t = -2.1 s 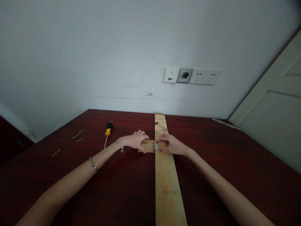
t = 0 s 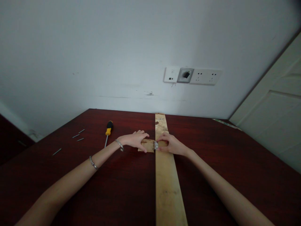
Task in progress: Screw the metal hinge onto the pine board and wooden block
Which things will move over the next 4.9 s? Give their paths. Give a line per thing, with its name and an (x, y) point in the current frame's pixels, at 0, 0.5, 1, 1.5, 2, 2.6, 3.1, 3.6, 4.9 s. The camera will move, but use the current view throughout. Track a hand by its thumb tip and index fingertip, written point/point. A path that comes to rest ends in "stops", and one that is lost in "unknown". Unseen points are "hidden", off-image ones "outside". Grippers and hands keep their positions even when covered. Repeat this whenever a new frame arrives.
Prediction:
metal screw: (57, 152) (57, 152) (57, 152) (57, 152) (57, 152) (57, 152) (56, 152) (62, 139) (154, 132)
left hand: (147, 153)/(149, 137) (146, 154)/(149, 138) (146, 154)/(149, 138) (143, 131)/(145, 125) (117, 117)/(118, 116) (70, 136)/(69, 137) (57, 155)/(53, 155) (62, 141)/(57, 143) (153, 134)/(152, 134)
right hand: (158, 150)/(156, 143) (158, 150)/(157, 143) (159, 150)/(157, 143) (160, 142)/(159, 138) (160, 134)/(158, 133) (141, 136)/(139, 136) (141, 138)/(139, 138) (160, 137)/(158, 137) (157, 134)/(155, 131)

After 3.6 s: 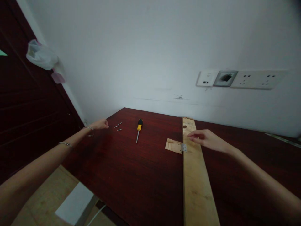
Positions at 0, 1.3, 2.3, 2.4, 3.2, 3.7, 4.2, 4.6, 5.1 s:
metal screw: (109, 126) (183, 133) (184, 137) (185, 139) (186, 144) hidden hidden hidden hidden
left hand: (108, 128)/(106, 129) (183, 135)/(181, 135) (183, 137)/(182, 137) (181, 134)/(180, 135) (178, 132)/(178, 133) (175, 127)/(176, 127) (135, 115)/(135, 114) (119, 126)/(119, 127) (116, 131)/(117, 131)
right hand: (190, 139)/(187, 139) (187, 135)/(185, 133) (184, 137)/(183, 138) (184, 138)/(184, 139) (185, 143)/(185, 144) stops

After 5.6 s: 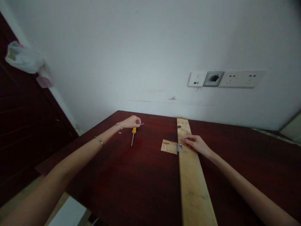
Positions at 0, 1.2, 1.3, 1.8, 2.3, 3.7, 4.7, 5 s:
metal screw: (142, 124) (183, 136) (183, 136) (183, 145) (181, 147) (179, 149) hidden hidden
left hand: (139, 126)/(140, 127) (181, 139)/(181, 139) (181, 139)/(181, 139) (170, 126)/(171, 127) (168, 126)/(168, 127) (166, 128)/(166, 129) (165, 128)/(166, 129) (159, 121)/(160, 121)
right hand: (181, 141)/(181, 142) (183, 138)/(183, 137) (182, 138)/(183, 137) (183, 147)/(184, 147) (181, 148)/(181, 148) (180, 149)/(179, 149) (183, 151)/(181, 146) (192, 139)/(189, 137)

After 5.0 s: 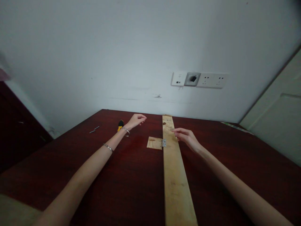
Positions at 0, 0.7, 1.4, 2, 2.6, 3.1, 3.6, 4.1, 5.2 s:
metal screw: (96, 128) (96, 128) (127, 122) (155, 116) (165, 122) (164, 129) (163, 135) (162, 137) (162, 138)
left hand: (145, 120)/(146, 120) (95, 128)/(93, 127) unknown
right hand: (175, 135)/(172, 133) (168, 132)/(167, 132) (171, 128)/(169, 129) (164, 124)/(162, 123) (165, 124)/(165, 125) (164, 130)/(163, 131) (162, 133)/(162, 135) (162, 136)/(161, 137) (162, 137)/(161, 138)

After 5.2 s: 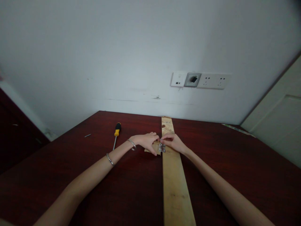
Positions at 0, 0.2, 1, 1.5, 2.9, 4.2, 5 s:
left hand: (156, 157)/(157, 144) (156, 157)/(157, 144) (157, 156)/(157, 144) (157, 156)/(158, 143) (157, 155)/(158, 143) (156, 157)/(158, 144) (125, 122)/(126, 121)
right hand: (161, 141)/(160, 142) (161, 142)/(160, 142) (160, 144)/(159, 143) (161, 144)/(160, 144) (160, 143)/(160, 143) (166, 138)/(163, 137) (167, 138)/(163, 138)

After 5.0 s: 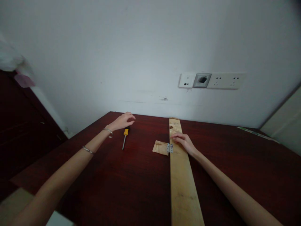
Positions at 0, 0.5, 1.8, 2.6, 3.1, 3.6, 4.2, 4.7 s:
metal screw: (100, 133) (100, 133) (134, 108) (169, 136) (169, 138) (168, 143) (169, 146) (168, 146)
left hand: (133, 122)/(135, 121) (95, 134)/(95, 134) (134, 109)/(133, 110) (168, 139)/(169, 140) (169, 140)/(168, 139) (164, 159)/(167, 145) stops
right hand: (174, 139)/(171, 139) (174, 139)/(171, 139) (175, 135)/(172, 133) (170, 137)/(169, 135) (169, 137)/(170, 138) (169, 143)/(169, 144) (168, 147)/(168, 147) (168, 148)/(167, 148)

